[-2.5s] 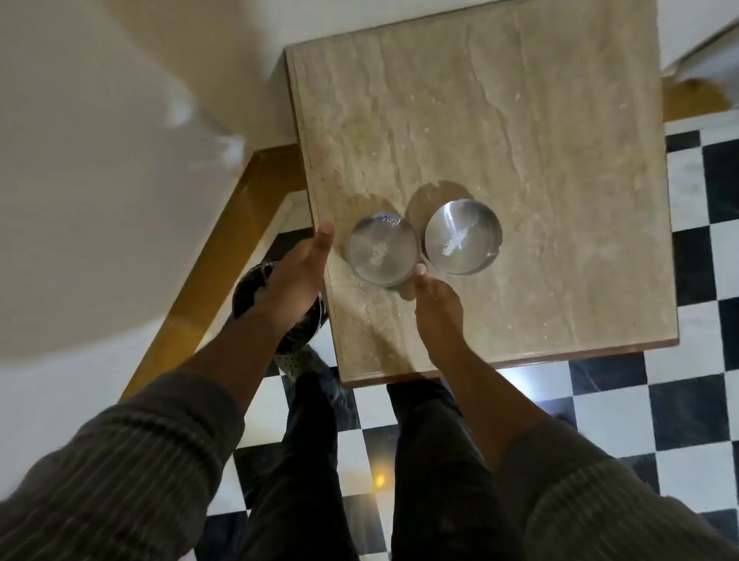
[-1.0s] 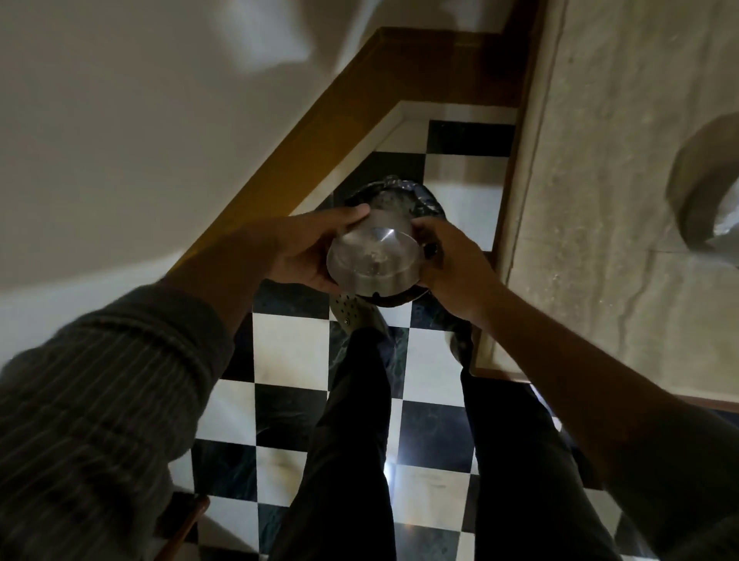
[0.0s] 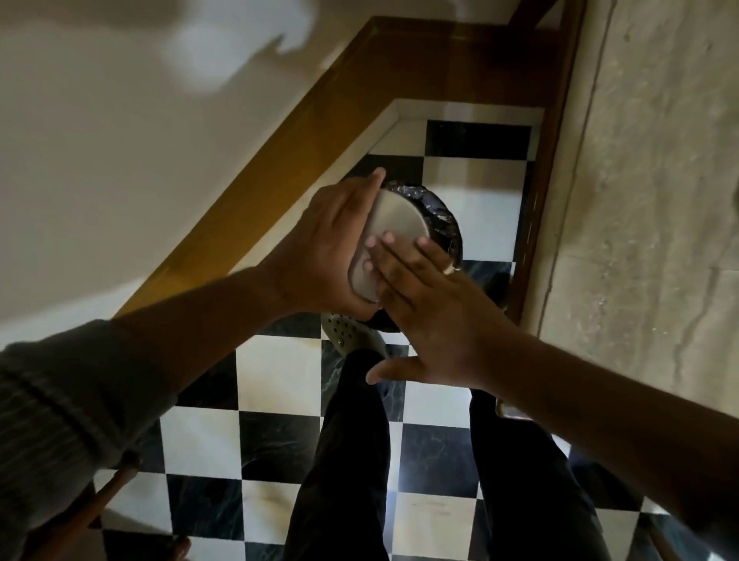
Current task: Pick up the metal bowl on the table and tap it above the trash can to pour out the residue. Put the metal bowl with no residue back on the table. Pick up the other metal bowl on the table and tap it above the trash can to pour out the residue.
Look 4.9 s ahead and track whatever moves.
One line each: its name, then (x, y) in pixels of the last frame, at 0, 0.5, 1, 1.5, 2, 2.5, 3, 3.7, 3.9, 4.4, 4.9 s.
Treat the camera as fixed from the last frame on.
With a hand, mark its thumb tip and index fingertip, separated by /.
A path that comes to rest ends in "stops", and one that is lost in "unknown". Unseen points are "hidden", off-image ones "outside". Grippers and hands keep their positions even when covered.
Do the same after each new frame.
round steel bowl: (388, 241) (405, 258) (387, 254) (391, 256) (429, 247) (665, 222) (697, 200) (684, 204) stops
round steel bowl: outside outside outside outside outside outside outside outside outside outside (709, 179)
left hand: (392, 298)/(367, 178) (407, 314)/(387, 205) (398, 306)/(373, 205) (404, 304)/(382, 207) (375, 200)/(394, 207) (667, 145)/(654, 156) (711, 116)/(676, 138) (641, 269)/(644, 302) outside outside outside
right hand: (369, 364)/(380, 255) (389, 382)/(395, 259) (365, 367)/(379, 244) (419, 300)/(410, 259) (487, 257)/(468, 262) (683, 267)/(652, 272) (704, 255)/(680, 261) outside outside outside outside

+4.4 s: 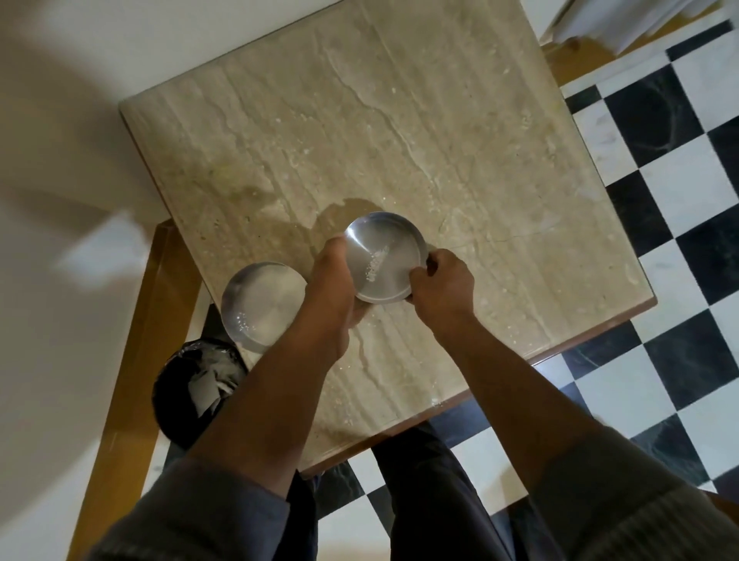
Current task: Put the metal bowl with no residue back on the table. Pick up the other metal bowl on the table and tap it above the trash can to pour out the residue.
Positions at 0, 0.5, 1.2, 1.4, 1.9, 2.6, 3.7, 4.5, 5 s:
round steel bowl: (385, 257) (288, 281) (173, 397) (173, 402) (193, 393) (205, 389) (205, 385) (197, 404) (200, 409)
left hand: (345, 237)/(365, 246) (199, 285)/(238, 282) (67, 426)/(102, 411) (58, 420)/(114, 412) (162, 455)/(161, 361) (199, 452)/(147, 373) (200, 428)/(160, 371) (130, 415)/(144, 390) (109, 419)/(138, 402)
right hand: (419, 272)/(416, 265) (324, 295)/(325, 280) (172, 416)/(180, 400) (165, 425)/(161, 405) (198, 417)/(174, 404) (190, 509)/(146, 423) (132, 508)/(86, 422) (182, 426)/(185, 411) (209, 404)/(208, 412)

